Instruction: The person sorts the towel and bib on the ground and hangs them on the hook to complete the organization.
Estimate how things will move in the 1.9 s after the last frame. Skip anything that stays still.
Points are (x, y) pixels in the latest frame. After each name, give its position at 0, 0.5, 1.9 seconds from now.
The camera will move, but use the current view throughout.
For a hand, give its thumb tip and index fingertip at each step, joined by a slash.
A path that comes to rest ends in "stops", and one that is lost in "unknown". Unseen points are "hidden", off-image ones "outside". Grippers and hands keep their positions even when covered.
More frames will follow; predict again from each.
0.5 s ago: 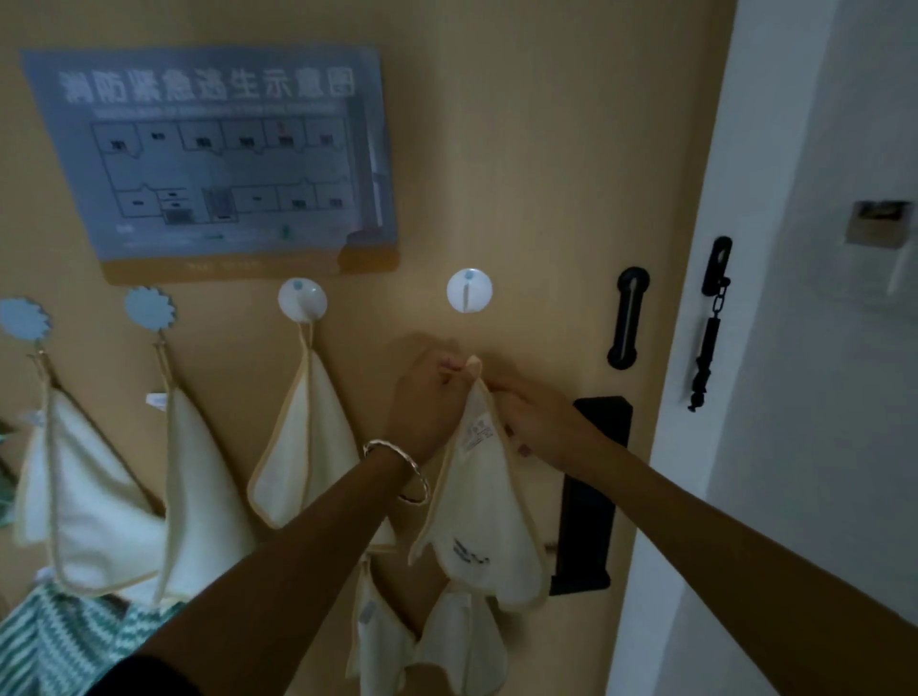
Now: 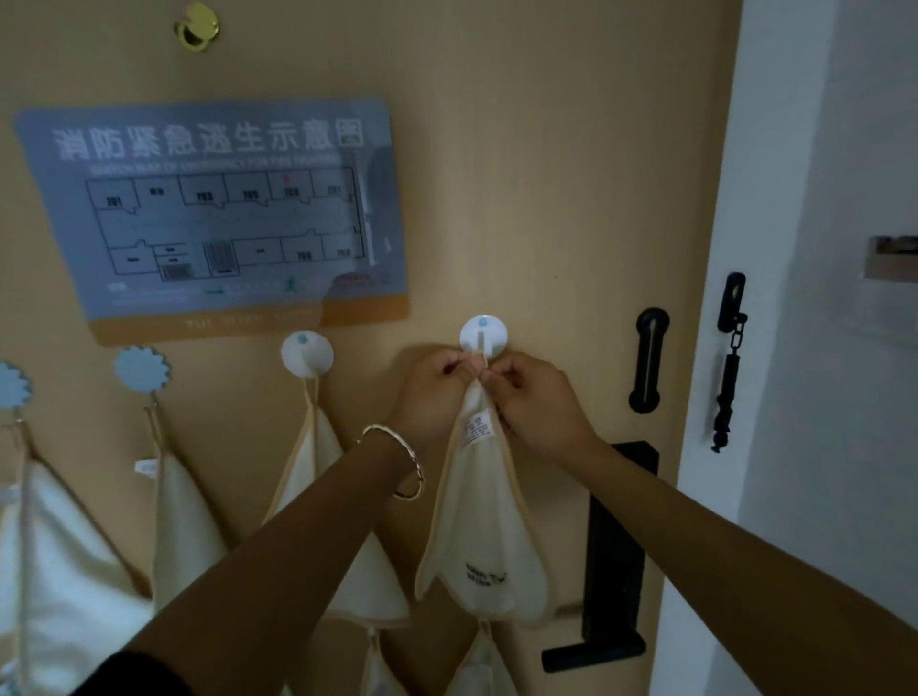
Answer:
small cream towel with yellow trim: (483, 509) (491, 490) (498, 504)
left hand: (478, 356)/(486, 370) (477, 342)/(492, 360) (482, 394)/(488, 415)
right hand: (480, 367)/(482, 383) (485, 344)/(495, 371) (491, 370)/(493, 380)

